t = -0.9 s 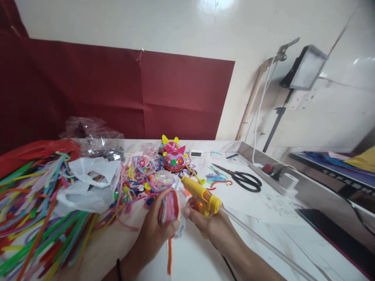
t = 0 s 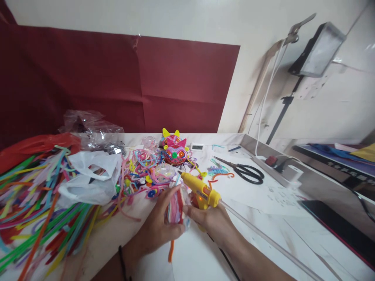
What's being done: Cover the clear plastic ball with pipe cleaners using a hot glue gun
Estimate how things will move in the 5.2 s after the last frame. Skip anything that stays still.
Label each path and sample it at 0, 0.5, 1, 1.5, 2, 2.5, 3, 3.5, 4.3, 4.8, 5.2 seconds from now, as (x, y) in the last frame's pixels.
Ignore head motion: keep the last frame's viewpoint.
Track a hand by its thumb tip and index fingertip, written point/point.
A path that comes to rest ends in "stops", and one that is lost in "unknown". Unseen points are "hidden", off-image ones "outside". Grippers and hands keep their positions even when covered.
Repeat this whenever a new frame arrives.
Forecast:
clear plastic ball wrapped in pipe cleaners: (178, 208) (179, 210) (177, 206) (175, 204) (180, 209) (182, 211) (176, 206) (173, 207) (169, 204) (172, 205) (173, 208)
yellow hot glue gun: (202, 192) (203, 193) (217, 185) (209, 225) (206, 242) stops
left hand: (179, 225)/(179, 188) (180, 226)/(182, 191) (178, 220)/(178, 187) (174, 218)/(178, 190) (179, 224)/(188, 203) (177, 223)/(183, 194) (176, 210)/(165, 182) (176, 208)/(161, 179) (175, 212)/(167, 183) (175, 213)/(171, 185) (174, 219)/(174, 187)
right hand: (185, 205)/(191, 201) (185, 205)/(191, 201) (203, 194)/(207, 193) (220, 238)/(209, 218) (186, 221)/(189, 222) (189, 224)/(192, 224) (175, 230)/(186, 235) (176, 232)/(179, 241) (177, 219)/(183, 216) (180, 217)/(184, 214) (183, 220)/(188, 216)

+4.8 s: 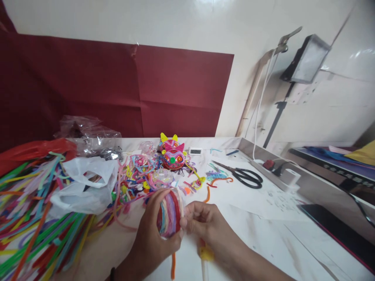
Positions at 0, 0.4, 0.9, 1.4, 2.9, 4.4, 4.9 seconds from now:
yellow hot glue gun: (206, 251) (206, 251) (206, 251) (206, 251) (245, 240) (221, 239) (221, 240)
left hand: (173, 221)/(169, 191) (173, 228)/(173, 194) (179, 230)/(174, 195) (176, 227)/(174, 194) (173, 217)/(168, 189) (177, 219)/(170, 191) (178, 220)/(170, 191)
right hand: (178, 226)/(183, 222) (181, 230)/(187, 225) (183, 236)/(189, 229) (192, 227)/(193, 220) (256, 267)/(255, 265) (222, 260)/(211, 246) unknown

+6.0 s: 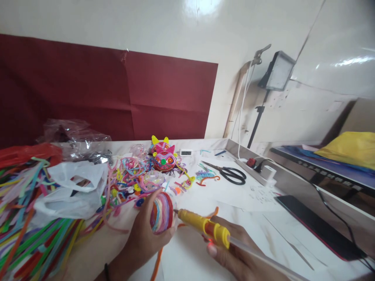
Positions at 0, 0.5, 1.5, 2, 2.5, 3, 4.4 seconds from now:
yellow hot glue gun: (205, 227) (205, 223) (209, 224) (210, 226) (211, 229) (211, 225) (241, 221)
left hand: (168, 220)/(160, 190) (167, 221)/(161, 191) (168, 224)/(162, 192) (167, 225)/(162, 192) (168, 228)/(162, 192) (168, 229)/(163, 191) (169, 223)/(161, 192)

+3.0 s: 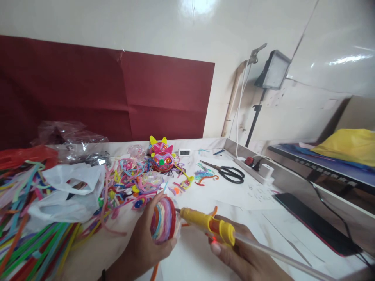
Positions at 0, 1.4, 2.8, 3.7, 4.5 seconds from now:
clear plastic ball wrapped in pipe cleaners: (165, 219) (163, 216) (166, 222) (168, 225) (170, 232)
yellow hot glue gun: (210, 226) (240, 220) (234, 220) stops
left hand: (166, 230)/(161, 192) (167, 224)/(160, 194) (169, 237)/(163, 197) (169, 240)/(166, 200) (168, 246)/(170, 203)
right hand: (209, 243)/(205, 243) (253, 233)/(243, 223) (179, 225)/(187, 221) (179, 222)/(184, 217) (181, 232)/(182, 202)

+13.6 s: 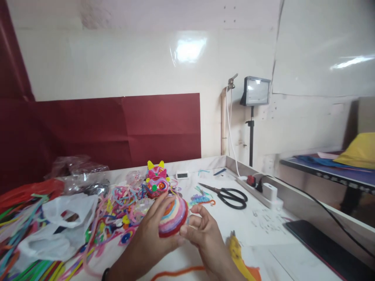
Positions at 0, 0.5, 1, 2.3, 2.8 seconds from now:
clear plastic ball wrapped in pipe cleaners: (173, 216) (163, 230) (158, 236) (158, 239) (159, 241)
left hand: (180, 235)/(173, 200) (170, 242)/(165, 212) (161, 247)/(160, 217) (155, 253)/(162, 221) (157, 252)/(161, 220)
right hand: (180, 228)/(191, 213) (169, 242)/(183, 223) (165, 255)/(175, 225) (174, 242)/(172, 244) (169, 248)/(180, 228)

